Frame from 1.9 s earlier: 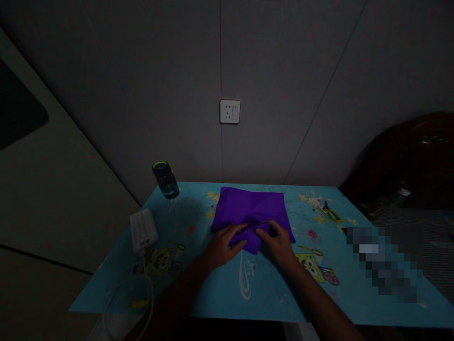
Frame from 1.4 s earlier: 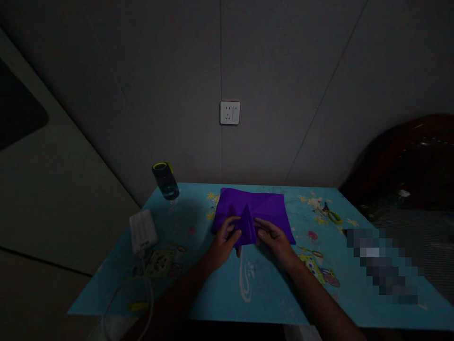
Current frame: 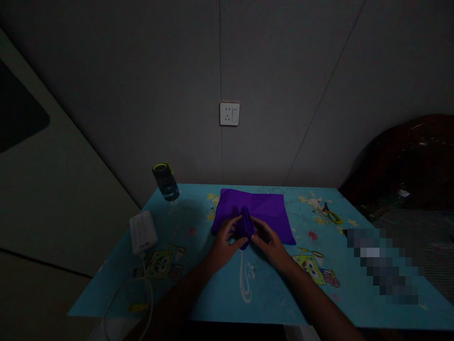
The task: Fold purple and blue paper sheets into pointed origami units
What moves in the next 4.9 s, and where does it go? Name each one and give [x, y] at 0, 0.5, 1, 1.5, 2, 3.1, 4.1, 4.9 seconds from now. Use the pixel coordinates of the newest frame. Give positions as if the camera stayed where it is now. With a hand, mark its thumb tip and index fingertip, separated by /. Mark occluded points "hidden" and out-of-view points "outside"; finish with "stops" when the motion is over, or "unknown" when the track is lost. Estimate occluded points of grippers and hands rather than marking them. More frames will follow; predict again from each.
purple origami boat: [245, 226] [245, 241] [248, 248] [250, 246] [252, 229] [252, 232] [251, 226] [251, 237]
left hand: [245, 239]/[242, 218] [243, 234]/[237, 242] [247, 242]/[247, 238] [243, 238]/[241, 227] [237, 231]/[233, 227] [249, 252]/[251, 231] [249, 248]/[253, 229] [255, 250]/[254, 257]
right hand: [252, 237]/[250, 219] [251, 234]/[245, 237] [249, 238]/[246, 241] [254, 233]/[254, 238] [275, 220]/[270, 223] [254, 232]/[255, 220] [257, 230]/[256, 224] [258, 229]/[261, 247]

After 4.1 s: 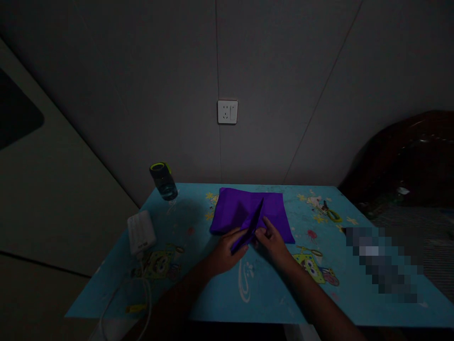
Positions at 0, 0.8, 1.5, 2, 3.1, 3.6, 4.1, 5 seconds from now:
purple origami boat: [250, 225] [249, 236] [249, 243] [249, 230] [250, 250] [243, 236] [240, 226] [235, 226]
left hand: [247, 247]/[251, 228] [253, 249]/[252, 257] [242, 235]/[251, 247] [246, 237]/[242, 235] [253, 252]/[257, 262] [244, 234]/[252, 239] unknown
right hand: [255, 230]/[255, 223] [256, 228]/[260, 247] [261, 226]/[257, 229] unknown

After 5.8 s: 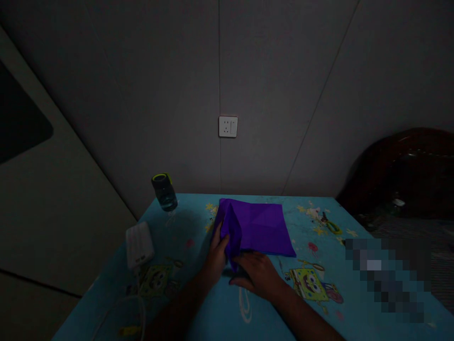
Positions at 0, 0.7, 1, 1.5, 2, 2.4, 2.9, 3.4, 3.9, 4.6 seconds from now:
purple origami boat: [231, 235] [299, 204] [309, 210] [307, 210] [307, 210] [310, 211] [310, 208] [307, 207] [312, 214] [312, 214]
right hand: [230, 285]/[232, 262] [307, 228]/[303, 221] [316, 234]/[314, 228] [313, 230]/[315, 221] [317, 228]/[315, 224] [323, 227]/[323, 225] [307, 215]/[310, 216] [313, 216]/[317, 212] [281, 227]/[283, 228] [275, 232]/[277, 225]

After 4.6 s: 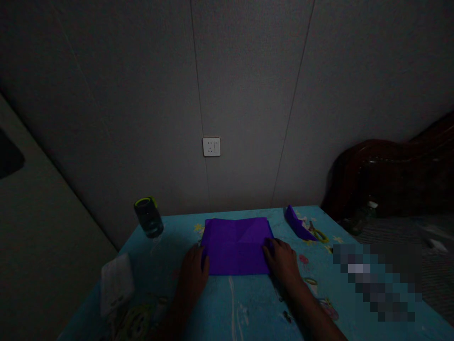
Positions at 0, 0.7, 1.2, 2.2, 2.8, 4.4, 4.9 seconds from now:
creased purple paper sheet: [237, 246] [231, 250] [227, 258] [230, 256] [228, 258] [218, 261] [213, 248]
left hand: [205, 255]/[205, 248] [194, 250]/[197, 251] [191, 251]/[189, 251] [193, 250]/[190, 247] [195, 252]/[191, 248] [203, 251]/[219, 247] unknown
right hand: [266, 248]/[267, 240] [264, 247]/[262, 237] [261, 248]/[262, 238] [265, 243]/[263, 239] [266, 243]/[264, 238] [234, 281]/[226, 259] [240, 262]/[242, 239]

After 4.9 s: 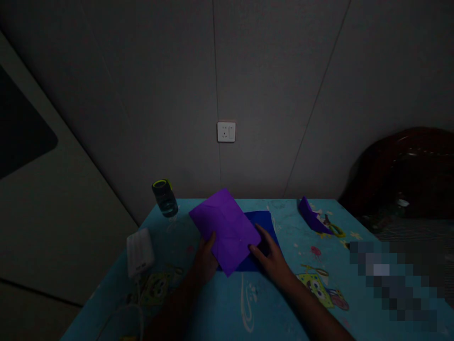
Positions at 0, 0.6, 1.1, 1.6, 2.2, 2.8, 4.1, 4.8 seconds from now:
creased purple paper sheet: [226, 230] [253, 244] [245, 245] [241, 255] [240, 252] stops
right hand: [252, 246]/[254, 225] [278, 227]/[277, 223] [264, 238]/[260, 226] [257, 251]/[249, 237] [249, 253]/[243, 245] [249, 261]/[243, 255] [255, 250]/[259, 246] [255, 251]/[258, 243]

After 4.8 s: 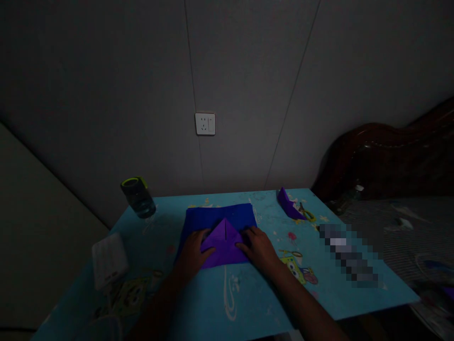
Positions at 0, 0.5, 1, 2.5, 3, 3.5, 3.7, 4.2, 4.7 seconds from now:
creased purple paper sheet: [225, 244] [227, 242] [229, 227] [230, 225] [232, 230] [232, 232] [230, 232] [231, 237] [228, 238]
left hand: [212, 247]/[211, 231] [213, 241]/[211, 240] [202, 231]/[198, 222] [204, 233]/[205, 231] [204, 234]/[206, 227] [201, 233]/[204, 227] [202, 231]/[198, 222] [203, 231]/[200, 228] [197, 231]/[197, 229]
right hand: [237, 244]/[241, 235] [242, 235]/[240, 232] [250, 226]/[248, 226] [254, 223]/[252, 219] [254, 226]/[253, 225] [254, 226]/[253, 224] [255, 226]/[251, 222] [254, 226]/[254, 219] [254, 231]/[249, 224]

